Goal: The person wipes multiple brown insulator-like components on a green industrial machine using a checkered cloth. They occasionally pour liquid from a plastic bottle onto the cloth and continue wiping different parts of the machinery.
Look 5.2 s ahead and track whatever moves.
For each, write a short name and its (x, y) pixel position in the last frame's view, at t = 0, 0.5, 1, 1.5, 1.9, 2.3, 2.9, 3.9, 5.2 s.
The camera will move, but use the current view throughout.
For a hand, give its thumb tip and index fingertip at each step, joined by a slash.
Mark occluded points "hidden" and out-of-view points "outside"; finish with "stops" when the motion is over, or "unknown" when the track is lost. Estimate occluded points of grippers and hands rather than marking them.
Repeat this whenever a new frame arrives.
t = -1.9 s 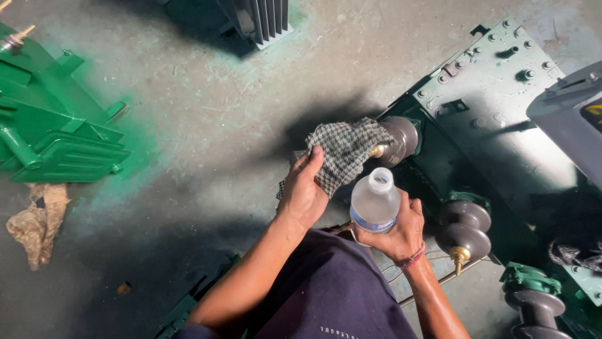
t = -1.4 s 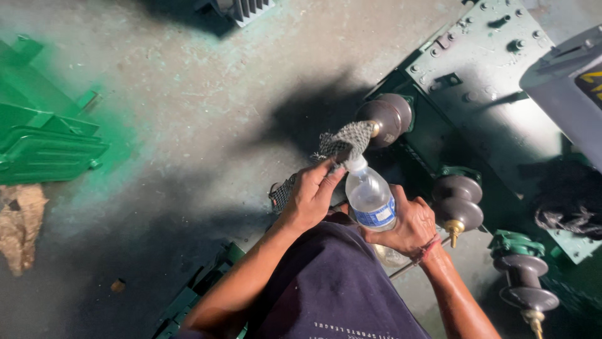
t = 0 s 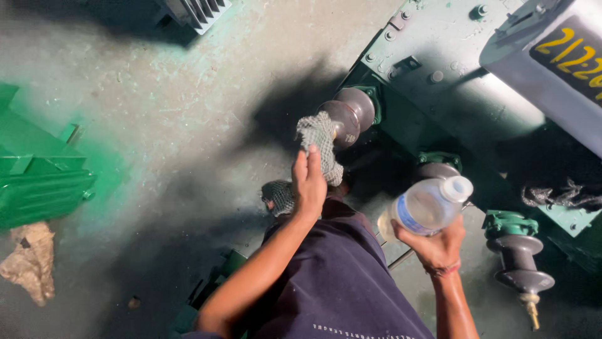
checkered cloth: (318, 141) (327, 112) (324, 131) (321, 137) (346, 129) (369, 143) (455, 164) (279, 151) (252, 184)
clear plastic bottle with blue label: (421, 209) (471, 178) (468, 153) (477, 132) (498, 176) (526, 207) (492, 168) (374, 199) (457, 24)
white bottle cap: (436, 76) (436, 76) (436, 76) (436, 76) (436, 76) (466, 89) (556, 127) (368, 174) (487, 6)
left hand: (315, 149)/(319, 150) (336, 148)/(319, 118) (319, 149)/(309, 109) (324, 146)/(307, 127) (409, 108)/(389, 115) (421, 97)/(409, 86) (468, 152)/(471, 135) (362, 184)/(358, 164) (218, 191)/(215, 175)
right hand: (396, 224)/(416, 198) (432, 208)/(453, 182) (425, 187)/(440, 160) (426, 166)/(450, 139) (437, 199)/(470, 178) (455, 219)/(500, 207) (431, 201)/(465, 163) (373, 226)/(370, 165) (415, 39)/(465, 36)

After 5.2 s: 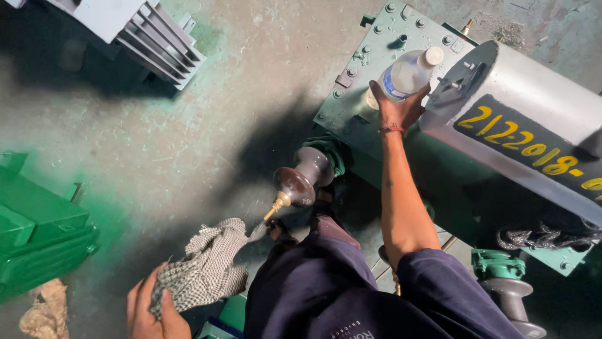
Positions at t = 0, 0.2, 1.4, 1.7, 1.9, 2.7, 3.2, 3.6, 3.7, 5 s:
checkered cloth: (205, 267) (195, 263) (329, 238) (334, 215) (341, 223) (331, 199) (321, 191) (324, 176) (334, 184) (315, 217)
left hand: (165, 285)/(165, 264) (144, 280)/(163, 266) (309, 189)/(299, 186) (324, 188)/(292, 161) (317, 169)/(284, 148) (304, 175)/(281, 163) (288, 153)/(263, 149) (307, 172)/(292, 165) (315, 176)/(288, 156) (292, 179)/(292, 170)
right hand: (372, 86)/(425, 77) (370, 95)/(430, 81) (346, 244)/(344, 251) (350, 228)/(351, 226) (353, 230)/(348, 226) (333, 211)/(340, 216) (342, 203)/(343, 203) (339, 199)/(340, 202) (344, 204)/(343, 205) (315, 244)/(315, 231)

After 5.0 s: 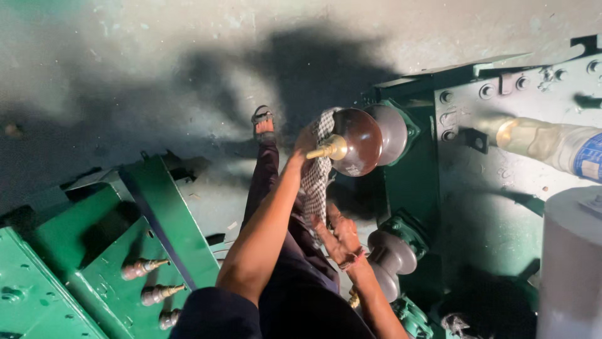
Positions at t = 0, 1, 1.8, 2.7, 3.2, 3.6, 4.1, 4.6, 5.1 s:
checkered cloth: (316, 179) (327, 124) (338, 188) (310, 148) (348, 160) (301, 186) (353, 125) (307, 143) (326, 157)
left hand: (330, 124)/(335, 114) (334, 140)/(360, 123) (339, 129)/(340, 101) (390, 129)/(355, 93) (345, 172)/(331, 147) (366, 149)/(329, 127) (356, 159)/(372, 128) (358, 134)/(399, 114) (339, 164)/(369, 82)
right hand: (314, 221)/(323, 205) (383, 281)/(394, 278) (359, 249)/(378, 249) stops

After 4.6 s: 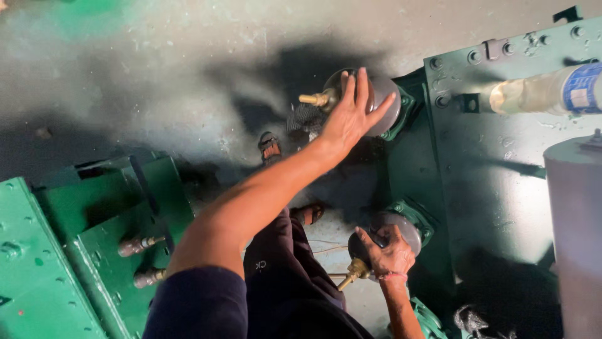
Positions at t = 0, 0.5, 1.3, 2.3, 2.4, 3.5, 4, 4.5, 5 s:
checkered cloth: (307, 118) (325, 131) (359, 134) (336, 173) (321, 199) (346, 146) (327, 125) (348, 132) (345, 133)
left hand: (354, 109)/(391, 85) (337, 139)/(362, 58) (378, 81)/(366, 77) (395, 230)/(385, 216) (372, 232)/(384, 214) (347, 161)/(348, 134) (361, 115)/(366, 90) (357, 114)/(352, 102) (356, 101)/(352, 100)
right hand: (357, 234)/(380, 236) (356, 232)/(379, 238) (359, 232)/(378, 239) (358, 233)/(383, 215) (373, 222)/(381, 208) (356, 184)/(355, 192) (330, 174)/(336, 180) (342, 161)/(334, 171) (363, 146)/(360, 166)

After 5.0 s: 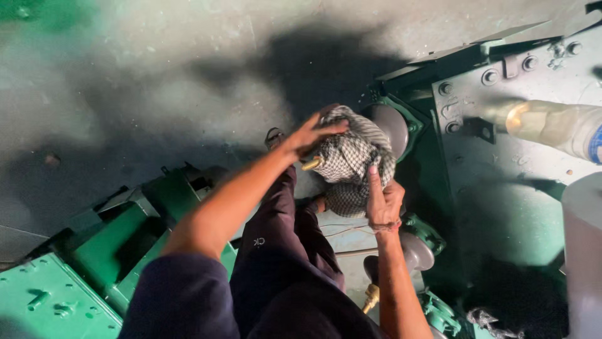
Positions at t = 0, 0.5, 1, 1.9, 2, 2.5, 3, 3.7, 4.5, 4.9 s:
checkered cloth: (350, 158) (353, 157) (308, 212) (335, 127) (358, 145) (332, 155) (364, 98) (364, 111) (309, 141) (308, 136)
left hand: (359, 129)/(354, 119) (359, 131)/(355, 126) (318, 209)/(312, 195) (352, 134)/(347, 134) (372, 161)/(368, 149) (353, 156)/(345, 112) (361, 163)/(355, 138) (348, 179)/(350, 160) (323, 158)/(311, 156) (329, 161)/(317, 154)
right hand: (370, 172)/(369, 188) (375, 183)/(368, 192) (335, 236)/(338, 242) (402, 258)/(406, 263) (407, 270)/(423, 286) (399, 261)/(398, 278) (392, 254)/(390, 271) (379, 254)/(376, 269) (370, 267)/(364, 280) (350, 270)/(343, 281)

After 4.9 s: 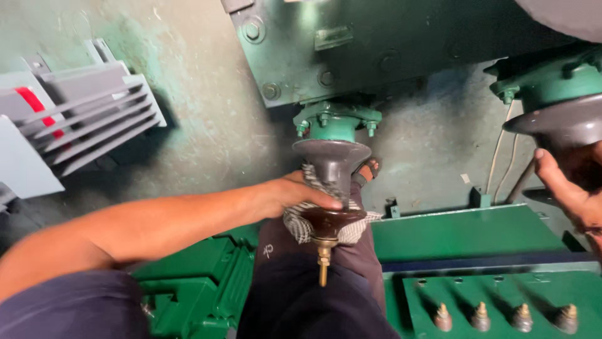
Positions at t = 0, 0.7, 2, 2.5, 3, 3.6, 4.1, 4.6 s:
checkered cloth: (306, 215) (291, 191) (292, 207) (295, 200) (284, 129) (294, 144) (302, 200) (301, 163)
clear plastic bottle with blue label: outside outside outside (260, 96) outside outside stops
white bottle cap: hidden hidden hidden (206, 210) outside hidden hidden hidden
left hand: (334, 206)/(338, 188) (324, 192)/(313, 172) (310, 209)/(347, 211) (309, 185)/(339, 193) (331, 191)/(360, 199) (324, 190)/(355, 191) (317, 198)/(349, 206) (296, 156)/(314, 163)

